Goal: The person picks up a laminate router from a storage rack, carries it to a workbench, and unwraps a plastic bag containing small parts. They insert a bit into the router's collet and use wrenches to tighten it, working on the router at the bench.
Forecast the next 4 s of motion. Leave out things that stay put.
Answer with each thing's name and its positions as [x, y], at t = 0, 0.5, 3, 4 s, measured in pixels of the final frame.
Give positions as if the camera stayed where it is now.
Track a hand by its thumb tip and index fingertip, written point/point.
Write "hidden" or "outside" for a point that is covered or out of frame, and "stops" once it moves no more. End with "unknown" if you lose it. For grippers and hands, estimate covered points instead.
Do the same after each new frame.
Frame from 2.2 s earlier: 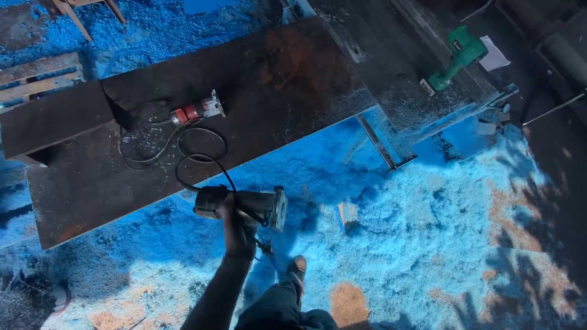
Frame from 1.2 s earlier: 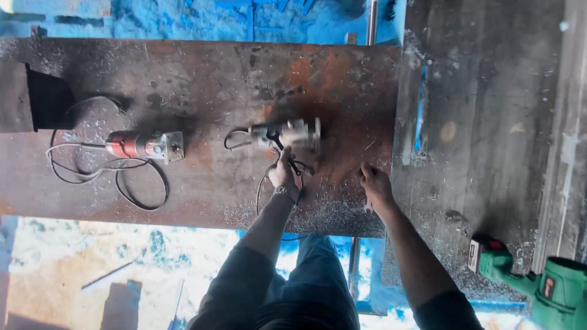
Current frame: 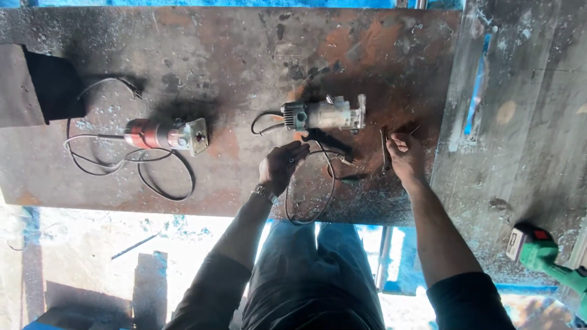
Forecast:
left hand: [306, 158]/[303, 144] [294, 156]/[297, 145] outside outside
right hand: [388, 142]/[392, 138] [390, 166]/[404, 167] unknown

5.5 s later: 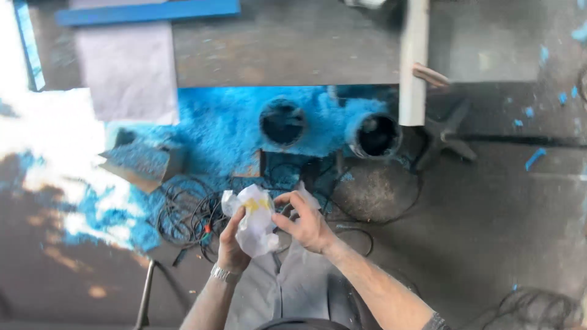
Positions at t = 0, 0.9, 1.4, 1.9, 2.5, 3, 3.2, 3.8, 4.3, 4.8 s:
translucent white plastic bag: [254, 220] outside outside outside outside outside outside outside outside outside
left hand: [238, 211]/[257, 206] outside outside outside outside outside outside outside outside outside
right hand: [279, 216]/[276, 209] outside outside outside outside outside outside outside outside outside

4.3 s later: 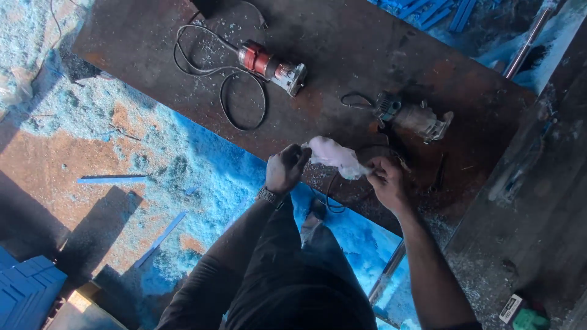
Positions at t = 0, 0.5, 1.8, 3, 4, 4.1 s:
translucent white plastic bag: [335, 156] [324, 123] [331, 142] [343, 105] stops
small white box: hidden hidden hidden [325, 124] [309, 116] [309, 117]
left hand: [309, 150]/[302, 159] [295, 120]/[291, 122] [299, 128]/[297, 130] [320, 133]/[323, 111] [310, 128]/[307, 106] [308, 131]/[303, 109]
right hand: [366, 170]/[366, 169] [322, 138]/[326, 138] [322, 158]/[335, 150] [332, 116]/[330, 110] [314, 120]/[313, 115] [314, 121]/[312, 118]

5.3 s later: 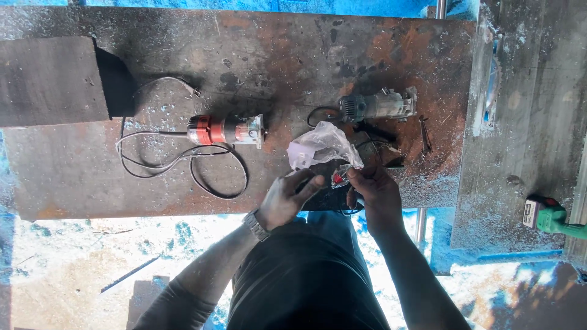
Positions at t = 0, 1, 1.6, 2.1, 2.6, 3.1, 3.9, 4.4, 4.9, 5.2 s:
red router bit: [338, 178] [288, 158] [288, 159] [291, 160] [293, 169] [298, 171] [307, 170] [304, 170] stops
small clear plastic pouch: [343, 173] [340, 172] [348, 180] [349, 196] [322, 181] [314, 161] [314, 161] [313, 164] stops
left hand: [323, 180]/[317, 179] [293, 160]/[291, 175] [294, 161]/[291, 175] [294, 165]/[292, 173] [292, 177]/[288, 175] [296, 177]/[296, 177] [298, 173]/[293, 175] [297, 168]/[295, 167] [293, 157]/[292, 161] [292, 157]/[292, 164]
right hand: [351, 172]/[356, 178] [323, 178]/[334, 156] [333, 185]/[339, 174] [335, 199]/[341, 189] [315, 187]/[319, 176] [316, 172]/[317, 164] [318, 173]/[318, 169] [315, 171]/[318, 171] [333, 163]/[320, 168] [320, 178]/[318, 170]

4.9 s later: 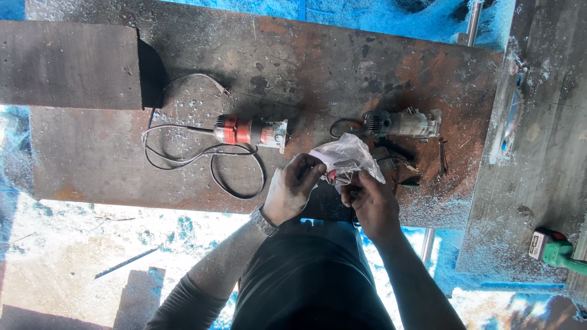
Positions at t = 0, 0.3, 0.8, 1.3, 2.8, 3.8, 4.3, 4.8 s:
red router bit: [332, 174] [330, 176] [335, 182] [344, 185] hidden hidden hidden hidden
small clear plastic pouch: [340, 177] [339, 178] [337, 177] [315, 172] [323, 172] [316, 169] [316, 173] [312, 173]
left hand: [325, 167]/[322, 170] [323, 167]/[320, 173] [325, 172]/[321, 179] [303, 166]/[301, 170] [314, 168]/[308, 169] [297, 173]/[306, 160] [301, 176]/[311, 166] [297, 175]/[307, 166]
right hand: [360, 176]/[346, 180] [346, 190]/[344, 181] [348, 189]/[350, 187] [355, 181]/[355, 182] [335, 176]/[336, 179] [319, 172]/[323, 177] stops

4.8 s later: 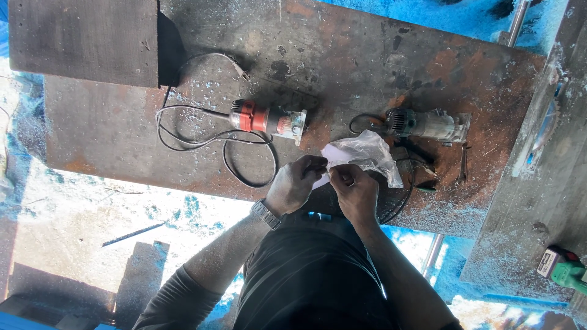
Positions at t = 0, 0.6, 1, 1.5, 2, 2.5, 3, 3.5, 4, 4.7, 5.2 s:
small clear plastic pouch: [327, 171] [326, 170] [328, 172] [327, 170] [325, 168] [323, 166] [327, 169] [329, 171] [330, 169] [337, 173] [346, 181]
left hand: [312, 173]/[323, 164] [314, 163]/[320, 162] [321, 169]/[324, 164] [321, 172]/[320, 165] [319, 171]/[318, 163] [305, 166]/[316, 152] [322, 167]/[322, 158] [325, 167]/[324, 162] [325, 167]/[321, 160] [334, 175]/[331, 177] [340, 172]/[336, 169]
right hand: [331, 171]/[334, 174] [330, 171]/[331, 174] [331, 169]/[332, 171] [331, 169]/[332, 171] [331, 168]/[334, 172] [329, 165]/[332, 169] [332, 164]/[334, 167] [332, 165]/[332, 169] [338, 168]/[338, 172] [348, 167]/[350, 161] [351, 171]/[351, 176]

